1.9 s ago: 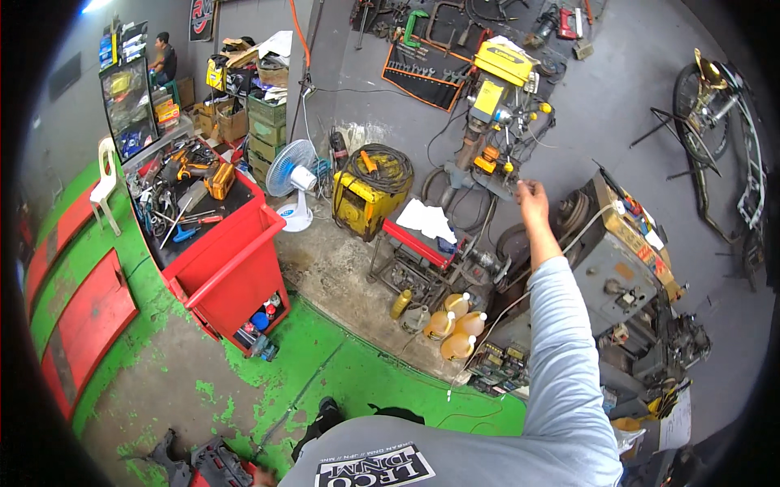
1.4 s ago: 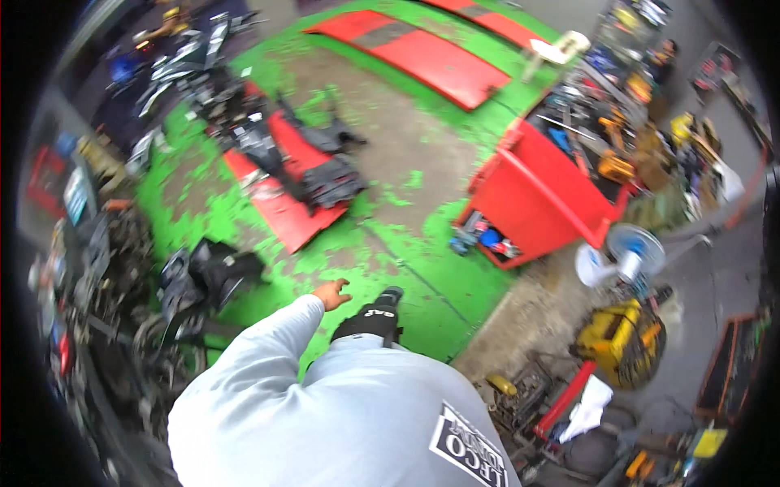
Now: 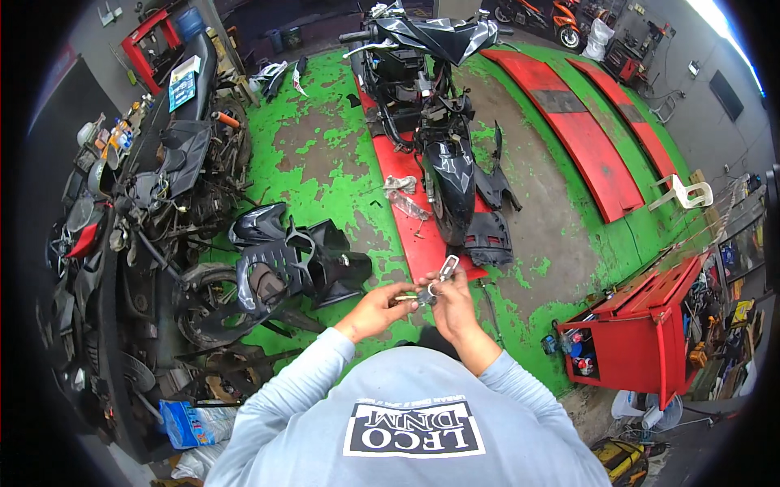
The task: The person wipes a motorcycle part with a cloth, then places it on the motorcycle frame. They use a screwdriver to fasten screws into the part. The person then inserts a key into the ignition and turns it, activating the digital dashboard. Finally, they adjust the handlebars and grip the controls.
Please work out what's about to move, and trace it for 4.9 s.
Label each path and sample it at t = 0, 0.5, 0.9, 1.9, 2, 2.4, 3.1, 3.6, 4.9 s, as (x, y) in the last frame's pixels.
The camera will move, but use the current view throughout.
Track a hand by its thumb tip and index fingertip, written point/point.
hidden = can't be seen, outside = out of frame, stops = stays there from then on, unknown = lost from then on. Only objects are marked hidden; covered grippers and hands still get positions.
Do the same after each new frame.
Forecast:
bunch of keys with metal clip: (430, 290) (362, 211) (346, 149) (334, 64) (348, 63) (402, 76) (414, 92) (422, 94) hidden
black scooter handlebar with digital dashboard: (429, 37) (429, 37) (429, 37) (429, 37) (429, 37) (429, 37) (429, 37) (429, 37) (454, 40)
left hand: (416, 304)/(421, 291) (353, 206)/(363, 209) (342, 147)/(346, 148) (338, 60)/(337, 62) (349, 58)/(352, 60) (340, 52)/(344, 54) (363, 34)/(368, 37) (362, 34)/(368, 36) (370, 37)/(377, 39)
right hand: (435, 281)/(444, 266) (368, 209)/(369, 199) (349, 152)/(349, 153) (328, 66)/(337, 65) (343, 65)/(353, 64) (418, 68)/(421, 76) (432, 88)/(430, 89) (436, 91)/(432, 91) (378, 54)/(380, 54)

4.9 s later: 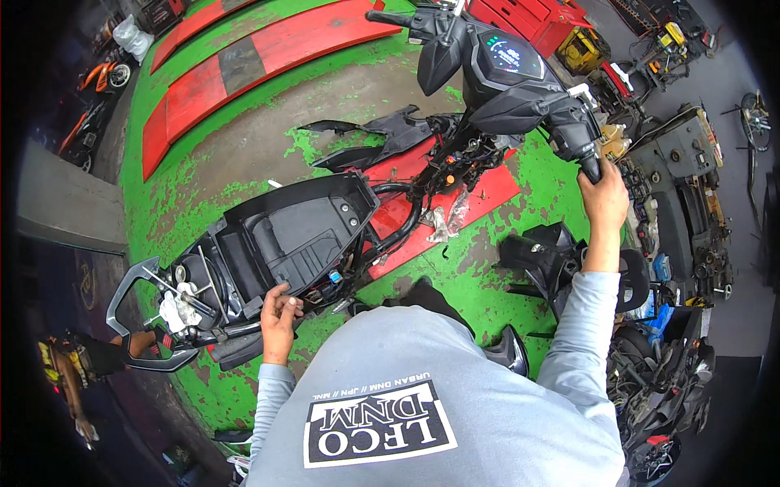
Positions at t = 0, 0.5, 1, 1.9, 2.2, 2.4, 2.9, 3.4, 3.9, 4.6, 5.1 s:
black scooter handlebar with digital dashboard: (507, 68) (496, 63) (500, 66) (504, 69) (505, 69) (521, 81) (514, 69) stops
left hand: (293, 300)/(287, 285) (318, 212)/(313, 198) (392, 55)/(386, 16) (391, 53)/(404, 14) (406, 15)/outside (521, 85)/(556, 49) (552, 154)/(605, 134) (551, 156)/(602, 140) stops
right hand: (585, 172)/(602, 161) (584, 165)/(599, 149) (578, 180)/(595, 154) (581, 178)/(603, 160) (579, 184)/(600, 167) (580, 184)/(604, 169) (573, 184)/(600, 170) (571, 189)/(596, 179) stops

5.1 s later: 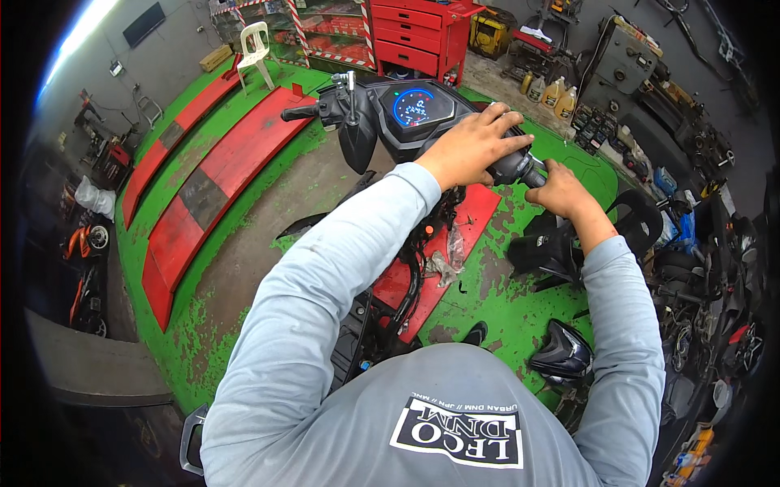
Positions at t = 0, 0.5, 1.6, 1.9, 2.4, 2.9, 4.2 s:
left hand: (487, 178)/(532, 139) (487, 173)/(522, 126) (397, 127)/(395, 68) (484, 173)/(523, 111) (486, 172)/(520, 121) (487, 176)/(525, 122) (486, 177)/(526, 126)
right hand: (529, 195)/(549, 167) (533, 194)/(550, 167) (531, 194)/(548, 167) (529, 193)/(548, 170) (537, 189)/(547, 172) (539, 192)/(547, 177) (532, 199)/(545, 189)

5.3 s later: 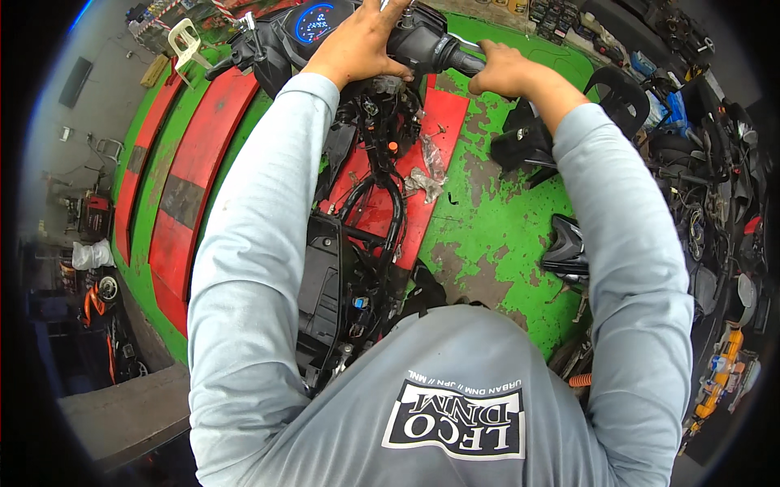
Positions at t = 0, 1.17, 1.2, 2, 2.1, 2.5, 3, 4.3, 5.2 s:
left hand: (405, 70)/outside (405, 68)/outside (405, 67)/outside (402, 66)/outside (400, 67)/outside (403, 65)/outside (401, 67)/outside (407, 68)/outside (395, 179)/(345, 110)
right hand: (472, 90)/(484, 45) (476, 82)/(484, 60) (476, 82)/(483, 60) (479, 76)/(485, 69) (478, 76)/(484, 71) (480, 76)/(486, 71) (478, 76)/(484, 69) (481, 77)/(495, 71) (477, 82)/(472, 34)

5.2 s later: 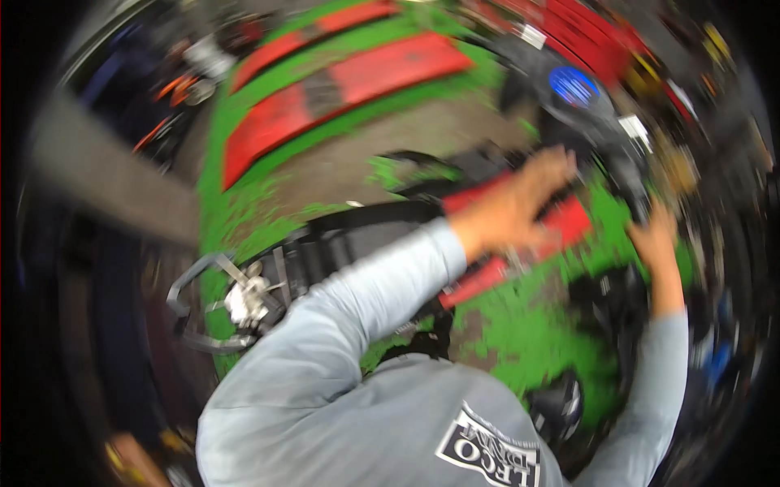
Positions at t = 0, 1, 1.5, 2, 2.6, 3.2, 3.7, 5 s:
black scooter handlebar with digital dashboard: (570, 95) (577, 92) (577, 92) (578, 92) (587, 92) (578, 99) (594, 95) (581, 97)
left hand: (552, 241)/(569, 169) (243, 358)/(242, 355) (252, 352)/(228, 329) (280, 299)/(263, 276) (283, 299)/(266, 279) stops
right hand: (631, 225)/(653, 190) (636, 184)/(652, 164) (636, 190)/(654, 168) (640, 186)/(647, 168) (643, 183)/(646, 183) (633, 192)/(645, 180) (649, 201)/(658, 210) (633, 207)/(641, 217)

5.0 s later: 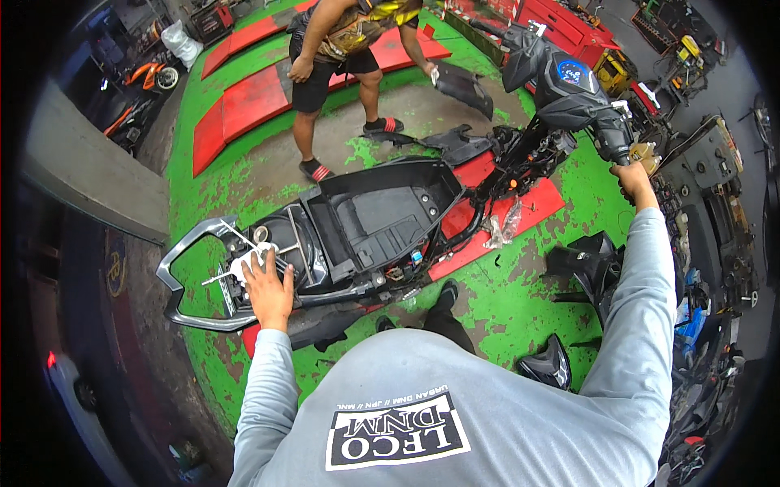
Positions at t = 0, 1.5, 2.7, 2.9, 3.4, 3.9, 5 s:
left hand: (289, 269)/(270, 250) (290, 269)/(269, 250) (342, 213)/(317, 184) (497, 160)/(496, 112) (563, 137)/(570, 96) (573, 141)/(568, 97) (534, 59)/(511, 64)

